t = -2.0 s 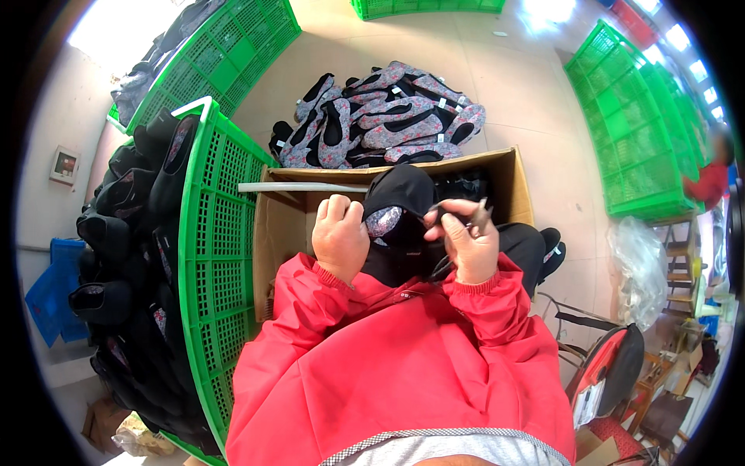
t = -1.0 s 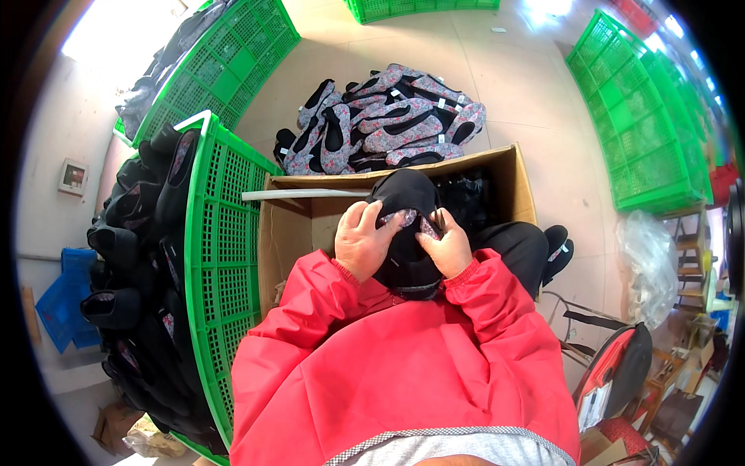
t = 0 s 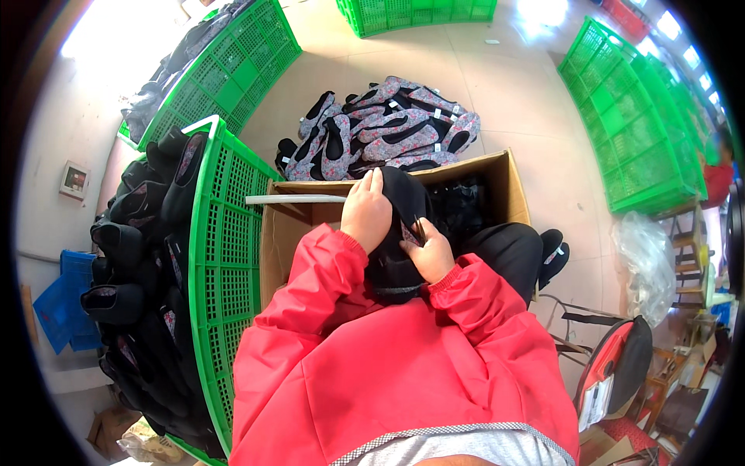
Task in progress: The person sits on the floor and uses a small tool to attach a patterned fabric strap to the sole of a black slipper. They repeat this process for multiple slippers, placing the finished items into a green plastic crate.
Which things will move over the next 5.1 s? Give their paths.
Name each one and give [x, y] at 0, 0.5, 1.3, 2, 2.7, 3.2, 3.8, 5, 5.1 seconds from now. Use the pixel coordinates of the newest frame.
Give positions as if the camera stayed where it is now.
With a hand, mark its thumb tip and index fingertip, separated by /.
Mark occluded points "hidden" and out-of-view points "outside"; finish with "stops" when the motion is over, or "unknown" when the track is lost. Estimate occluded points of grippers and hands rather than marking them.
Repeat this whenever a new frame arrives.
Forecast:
black slipper with floral lining: [398, 233] [399, 238] [381, 239] [383, 239] [382, 241] [382, 242] [364, 223] [390, 224] [327, 188]
small metal thread snips: [419, 232] [445, 231] [432, 238] [438, 234] [450, 228] [430, 239] [452, 227] [488, 226] [488, 225]
left hand: [382, 206]/[378, 194] [358, 211]/[340, 179] [345, 194]/[340, 189] [353, 196]/[332, 183] [350, 198]/[330, 185] [357, 200]/[333, 183] [333, 219]/[284, 191] [346, 240]/[355, 227] [282, 230]/[287, 210]
right hand: [402, 244]/[413, 233] [423, 241]/[424, 234] [435, 236]/[422, 229] [417, 237]/[420, 242] [431, 231]/[428, 228] [422, 243]/[422, 243] [447, 222]/[432, 230] [492, 204]/[475, 206] [487, 209]/[476, 208]

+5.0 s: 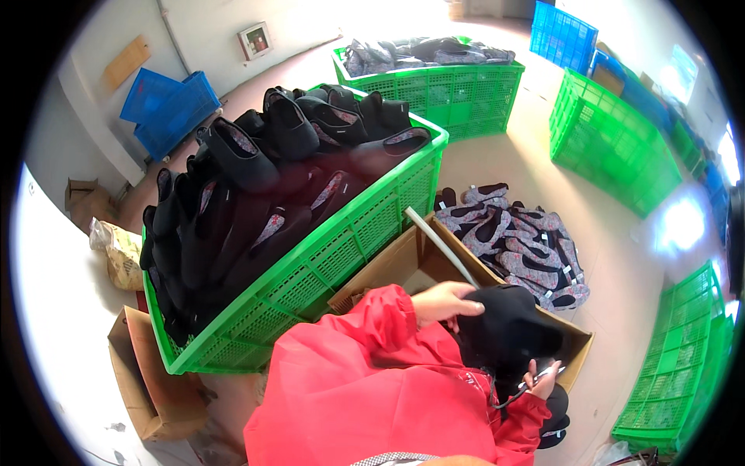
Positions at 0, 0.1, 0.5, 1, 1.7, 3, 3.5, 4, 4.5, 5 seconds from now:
black slipper with floral lining: [512, 324] [509, 270] [268, 79] [268, 119] [336, 58] [361, 110] stops
black slipper with floral lining: [242, 156] [242, 156] [242, 156] [242, 156] [242, 156] [242, 156] [251, 137] [319, 78] [344, 108] [358, 103]
small metal thread snips: [541, 375] [541, 374] [534, 381] [530, 379] [531, 383] [526, 376] [524, 372] [523, 378] [520, 377] [517, 375]
left hand: [479, 310]/[485, 306] [459, 267]/[467, 256] [286, 107]/[292, 108] [281, 127]/[287, 134] [354, 76]/[351, 74] [354, 122]/[344, 97] [273, 139]/[272, 125] [340, 85]/[333, 72] [338, 115]/[331, 105] [477, 174]/[488, 164]
right hand: [558, 362]/[545, 355] [552, 363]/[544, 357] [537, 369]/[535, 365] [531, 368]/[530, 364] [528, 376]/[527, 371] [521, 371]/[522, 366] [519, 368]/[520, 363] [518, 373]/[519, 368] [510, 373]/[510, 369] [509, 370]/[508, 366]

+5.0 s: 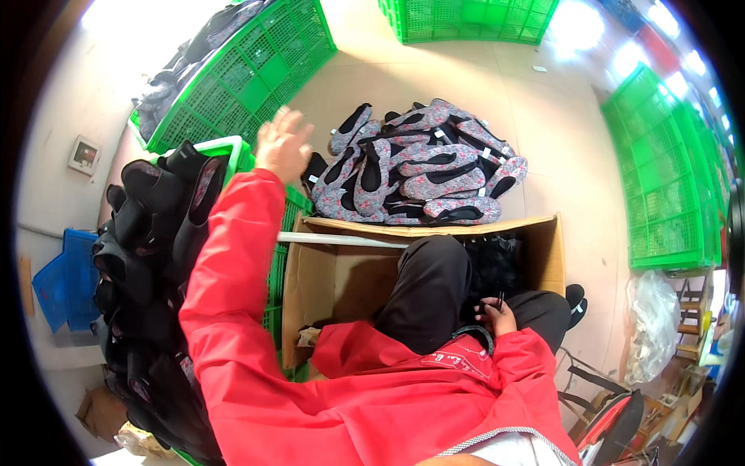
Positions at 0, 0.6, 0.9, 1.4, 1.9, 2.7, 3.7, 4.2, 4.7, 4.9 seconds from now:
inside-out floral slipper: [371, 177] [371, 177] [374, 172] [383, 165] [450, 360] [433, 383] [442, 384] [433, 371] [441, 380] [442, 382]
small metal thread snips: [499, 304] [496, 307] [494, 308] [495, 303] [502, 319] [486, 336] [513, 332] [503, 320] [496, 320] [495, 319]
black fabric strip: hidden hidden hidden hidden [466, 315] [456, 338] [487, 331] [471, 324] stops
left hand: [307, 148]/[310, 127] [373, 212]/[368, 199] [377, 207]/[372, 196] [385, 188]/[377, 183] [403, 380]/[403, 373] [449, 344]/[467, 336] [470, 332]/[465, 335] [459, 322]/[459, 320] [456, 342]/[464, 336] [458, 342]/[460, 340]
right hand: [488, 305]/[485, 301] [483, 310]/[480, 304] [482, 310]/[479, 305] [483, 305]/[480, 300] [486, 323]/[482, 304] [467, 345]/[469, 326] [493, 332]/[492, 325] [485, 320]/[484, 317] [478, 321]/[477, 319] [478, 321]/[476, 320]

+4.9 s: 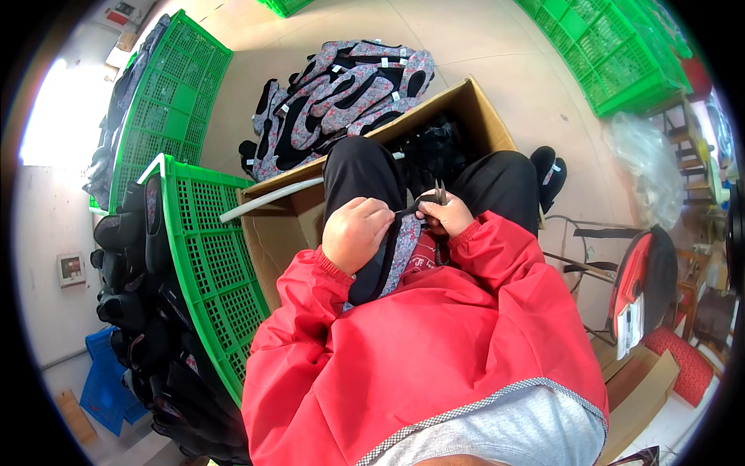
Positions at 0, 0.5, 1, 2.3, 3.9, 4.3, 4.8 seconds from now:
small metal thread snips: [440, 193] [450, 185] [421, 211] [401, 223] [435, 189] [442, 193] [430, 200]
left hand: [390, 221]/[390, 218] [375, 229]/[372, 227] [381, 235]/[377, 233] [386, 236]/[382, 234] [386, 193]/[386, 190] [393, 222]/[388, 210] [381, 191]/[377, 191]
right hand: [422, 202]/[421, 202] [433, 196]/[428, 192] [430, 198]/[419, 210] [409, 223]/[409, 225] [415, 201]/[418, 202] [423, 203]/[423, 204] [413, 212]/[411, 199]

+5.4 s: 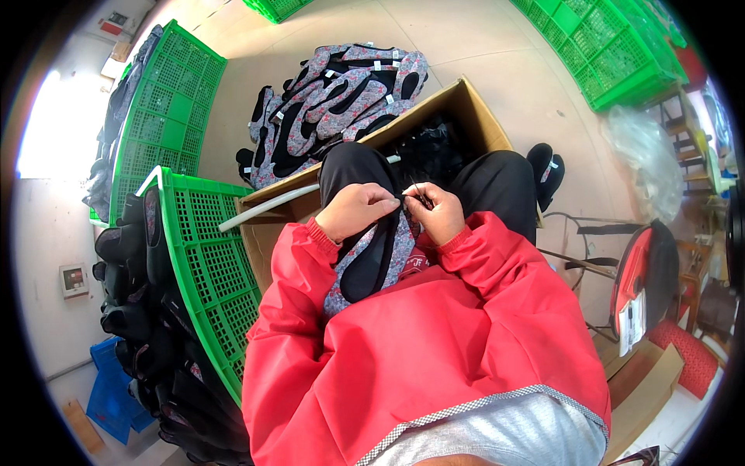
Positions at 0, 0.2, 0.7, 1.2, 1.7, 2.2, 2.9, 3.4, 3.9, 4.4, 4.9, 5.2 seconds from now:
inside-out floral slipper: [370, 261] [372, 258] [378, 253] [377, 254] [377, 253] [378, 253] [378, 252] [388, 252] [405, 248] [405, 243] [390, 251] [393, 253]
small metal thread snips: [421, 198] [425, 195] [431, 206] [414, 209] [410, 205] [409, 204] [407, 204] [413, 207] [484, 189] [445, 200] [423, 197] [425, 206]
black fabric strip: [400, 203] [402, 196] [408, 187] [414, 188] [415, 187] [416, 187] [415, 186] [405, 196] [419, 196] [399, 229] [380, 245] [383, 220]
left hand: [391, 204]/[391, 206] [400, 206]/[397, 210] [403, 190]/[402, 195] [406, 187]/[406, 188] [408, 187]/[408, 188] [409, 186]/[407, 188] [409, 184]/[407, 186] [404, 247]/[392, 238] [398, 260]/[394, 251] [382, 203]/[395, 210] [371, 219]/[376, 206] [382, 198]/[384, 194]
right hand: [407, 201]/[407, 196] [409, 197]/[409, 191] [440, 206]/[438, 212] [416, 209]/[421, 216] [411, 206]/[419, 212] [411, 204]/[418, 210] [410, 206]/[417, 212] [416, 204]/[414, 212] [485, 205]/[466, 191] [434, 227]/[419, 200] [401, 236]/[401, 205] [411, 243]/[401, 214]

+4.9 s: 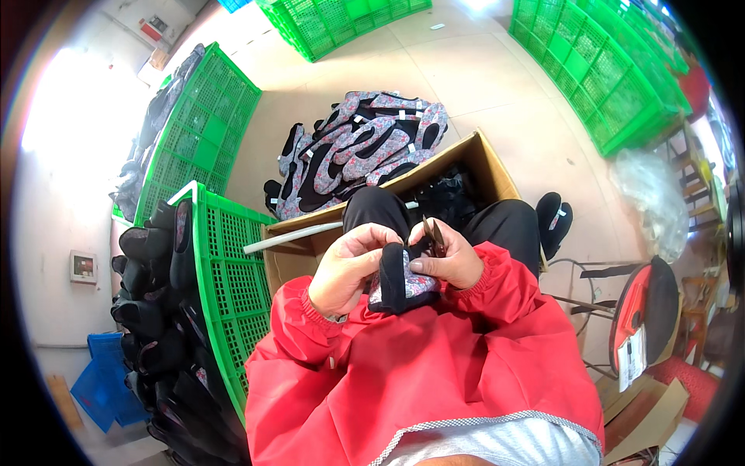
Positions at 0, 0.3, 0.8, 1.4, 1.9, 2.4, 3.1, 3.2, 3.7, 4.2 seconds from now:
inside-out floral slipper: [402, 281] [404, 282] [409, 282] [422, 283] [436, 279] [444, 278] [447, 274] [447, 274] [449, 267] [529, 234]
small metal thread snips: [433, 236] [434, 245] [435, 246] [437, 246] [446, 248] [451, 245] [453, 239] [453, 239] [488, 236] hidden
black fabric strip: [393, 275] [398, 252] [385, 223] [414, 208] [429, 205] [436, 204] [437, 202] [437, 202] [419, 195] hidden
left hand: [388, 251]/[392, 241] [398, 233]/[400, 231] [395, 220]/[402, 214] [414, 214]/[425, 212] [429, 211]/[435, 217] [438, 211]/[440, 223] [440, 211]/[441, 220] [440, 209]/[440, 220] [424, 199]/[428, 204] [428, 219]/[421, 186]
right hand: [412, 270]/[414, 243] [420, 276]/[414, 250] [447, 248]/[437, 242] [447, 250]/[449, 241] [454, 251]/[455, 237] [460, 247]/[463, 237] [463, 242]/[465, 234] [463, 240]/[466, 235] [485, 293]/[466, 230] [573, 219]/[557, 220]

